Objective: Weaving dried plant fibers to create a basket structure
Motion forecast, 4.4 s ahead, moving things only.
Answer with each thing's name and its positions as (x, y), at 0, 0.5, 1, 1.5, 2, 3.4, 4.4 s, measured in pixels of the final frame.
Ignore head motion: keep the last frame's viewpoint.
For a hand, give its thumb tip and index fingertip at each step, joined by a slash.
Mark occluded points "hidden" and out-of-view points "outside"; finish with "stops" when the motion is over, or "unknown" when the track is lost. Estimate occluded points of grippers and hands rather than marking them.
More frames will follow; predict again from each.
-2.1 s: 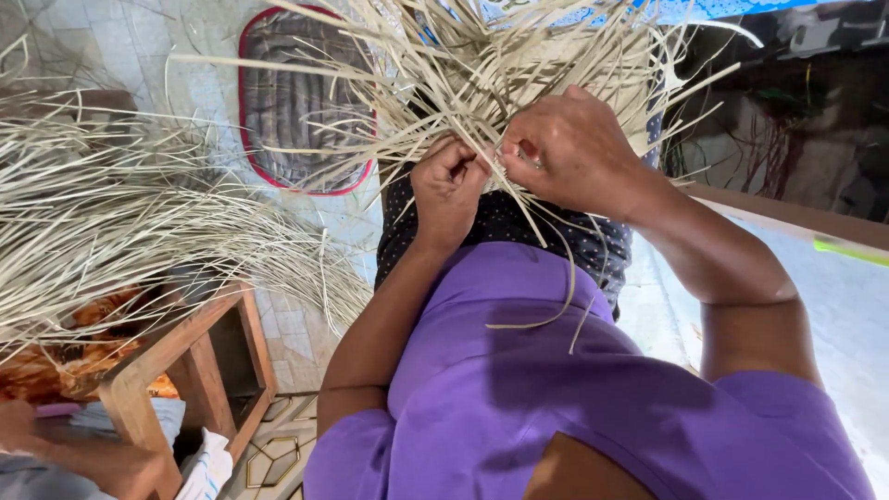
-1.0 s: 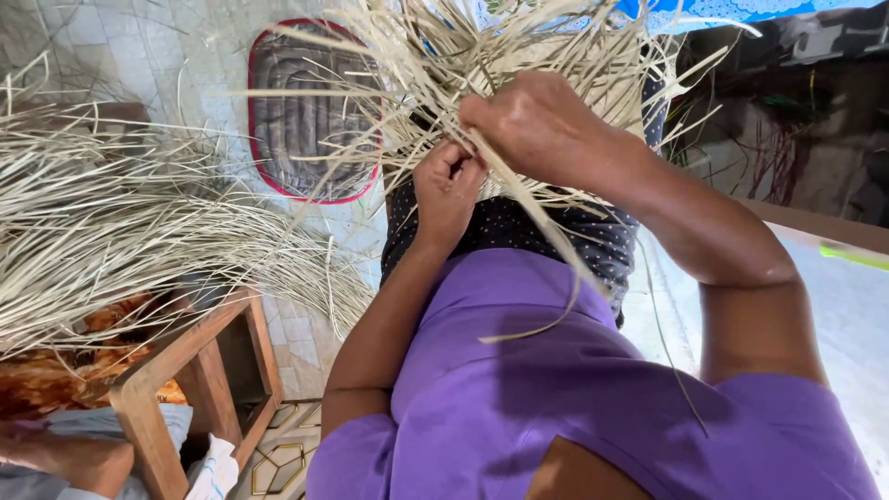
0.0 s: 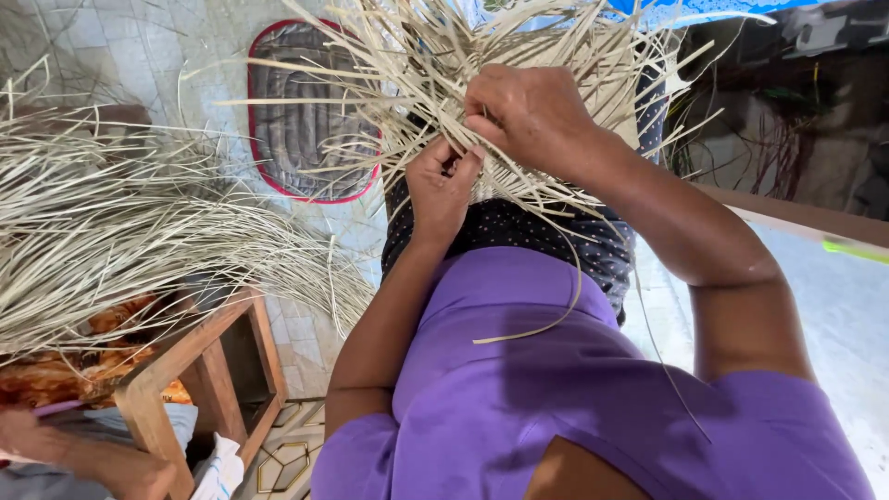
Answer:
partly woven straw basket: (532, 94) (533, 94) (526, 90) (537, 92) (536, 96) (550, 96) (548, 94)
left hand: (480, 154)/(483, 152) (478, 158)/(475, 164) (479, 143)/(486, 138) (486, 141)/(486, 156) (484, 151)/(487, 144) (485, 134)/(486, 116) (501, 118)/(502, 119)
right hand: (474, 108)/(489, 117) (466, 102)/(475, 119) (505, 164)/(511, 170) (504, 134)/(498, 140) (499, 139)/(495, 150) (499, 112)/(502, 103) (704, 289)/(755, 295)

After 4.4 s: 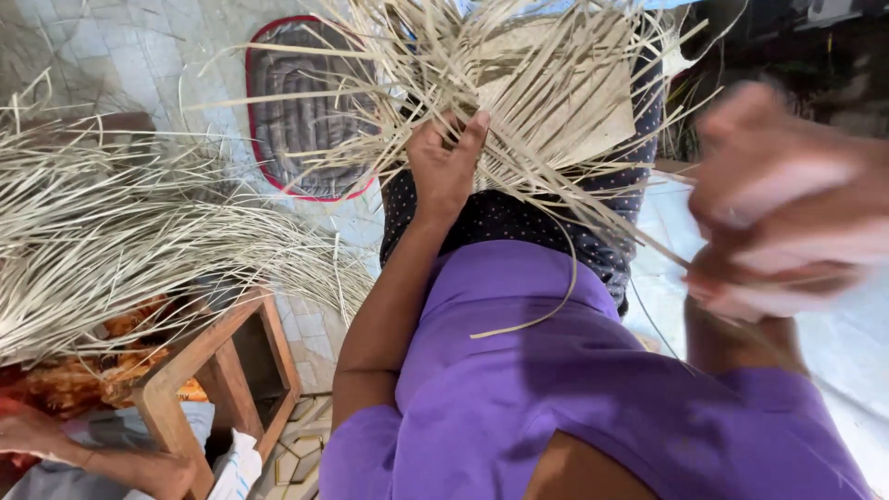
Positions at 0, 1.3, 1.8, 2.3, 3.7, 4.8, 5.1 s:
partly woven straw basket: (528, 94) (500, 81) (502, 84) (508, 88) (542, 85) stops
left hand: (482, 121)/(483, 122) (497, 134)/(463, 151) (490, 125)/(469, 153) (497, 129)/(478, 144) (502, 105)/(494, 145) (470, 141)/(467, 138) (430, 152)/(405, 149)
right hand: (682, 289)/(733, 293) (512, 133)/(485, 113) (502, 124)/(508, 122) (508, 118)/(505, 117) (373, 292)/(378, 294) (610, 129)/(636, 74) (595, 132)/(635, 55)

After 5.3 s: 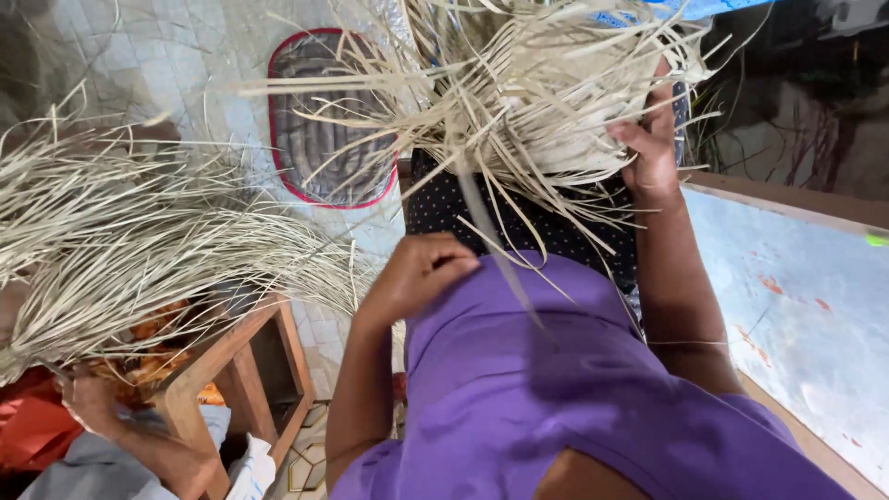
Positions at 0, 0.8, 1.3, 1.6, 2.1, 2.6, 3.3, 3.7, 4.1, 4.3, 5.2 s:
partly woven straw basket: (545, 94) (537, 105) (523, 100) (521, 91) (510, 94) (513, 102) (506, 103) (507, 104) (517, 109) (513, 107) (508, 104)
left hand: (474, 268)/(477, 270) (460, 153)/(455, 147) (450, 164)/(449, 170) (454, 163)/(455, 166) (454, 156)/(459, 164) (468, 169)/(469, 167) (460, 164)/(459, 160) (467, 155)/(459, 160) (457, 154)/(456, 168) stops
right hand: (615, 137)/(647, 54) (606, 125)/(641, 65) (616, 125)/(644, 62) (649, 145)/(666, 139) (490, 166)/(495, 179) (470, 138)/(470, 148) (492, 131)/(485, 134) (492, 112)/(514, 132) (592, 17)/(611, 23) (608, 21)/(602, 19) (458, 127)/(459, 122)

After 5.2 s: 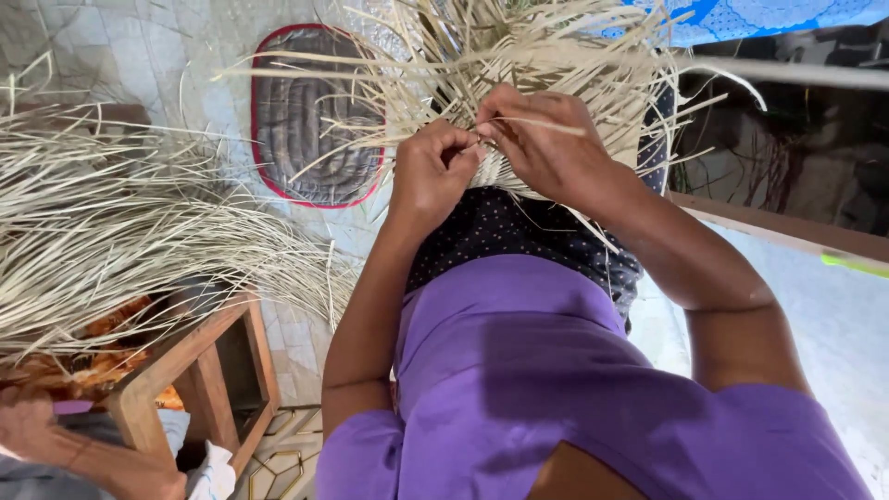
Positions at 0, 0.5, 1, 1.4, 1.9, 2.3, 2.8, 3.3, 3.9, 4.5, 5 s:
left hand: (476, 155)/(475, 159) (477, 153)/(479, 158) (475, 154)/(477, 162) (481, 157)/(475, 162) (465, 144)/(464, 155) (462, 150)/(468, 142) (474, 146)/(472, 152) (467, 144)/(471, 153) (483, 153)/(479, 164) (485, 162)/(480, 170) (480, 157)/(476, 175)
right hand: (484, 124)/(486, 119) (499, 167)/(495, 170) (493, 154)/(492, 156) (473, 120)/(483, 118) (456, 93)/(449, 90) (475, 118)/(479, 122) (481, 126)/(476, 133) (495, 167)/(501, 176) (504, 139)/(502, 141) (455, 133)/(474, 135) (495, 155)/(494, 145)

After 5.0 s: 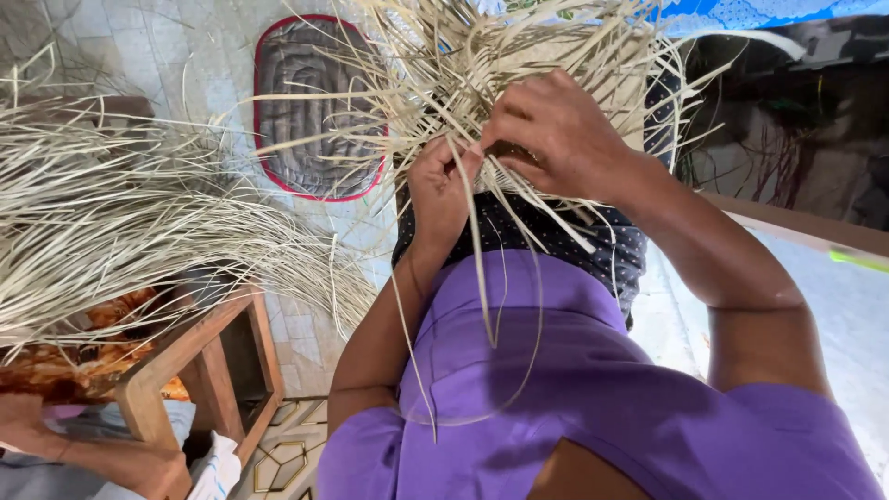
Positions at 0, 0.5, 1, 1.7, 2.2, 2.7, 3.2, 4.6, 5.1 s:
left hand: (478, 154)/(474, 172) (486, 162)/(482, 167) (484, 163)/(486, 178) (481, 155)/(477, 172) (474, 151)/(475, 169) (488, 156)/(479, 175) (489, 156)/(492, 157) (487, 150)/(488, 150) (489, 162)/(490, 142)
right hand: (493, 152)/(492, 141) (478, 119)/(485, 124) (462, 110)/(455, 95) (489, 149)/(495, 151) (492, 143)/(496, 159) (470, 126)/(465, 117) (465, 111)/(475, 122) (505, 149)/(512, 143) (498, 127)/(508, 130)

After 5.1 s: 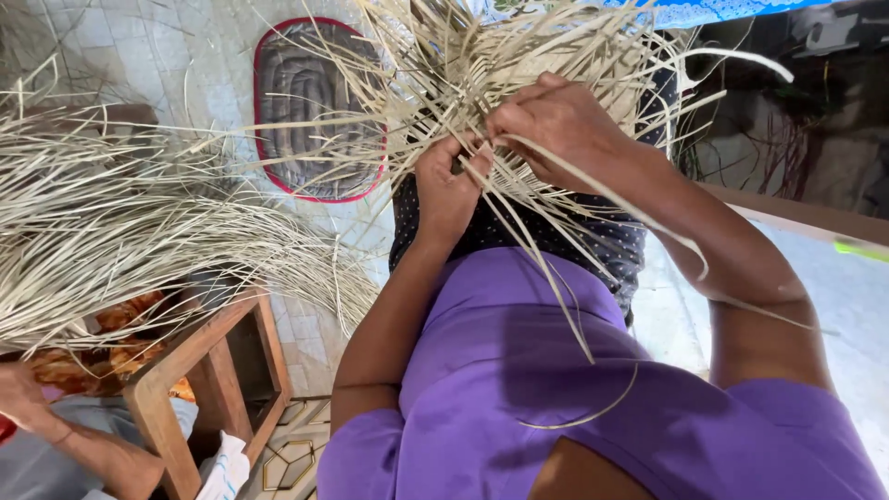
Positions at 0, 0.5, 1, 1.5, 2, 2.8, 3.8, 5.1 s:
left hand: (486, 160)/(486, 139) (481, 149)/(479, 170) (477, 137)/(482, 141) (483, 137)/(481, 134) (488, 136)/(482, 132) (486, 131)/(484, 114) (492, 114)/(491, 134) (491, 146)/(460, 177)
right hand: (494, 124)/(503, 127) (472, 104)/(492, 102) (497, 128)/(501, 129) (490, 115)/(500, 115) (516, 144)/(510, 154) (500, 110)/(497, 109) (503, 123)/(517, 132) (511, 128)/(499, 129)

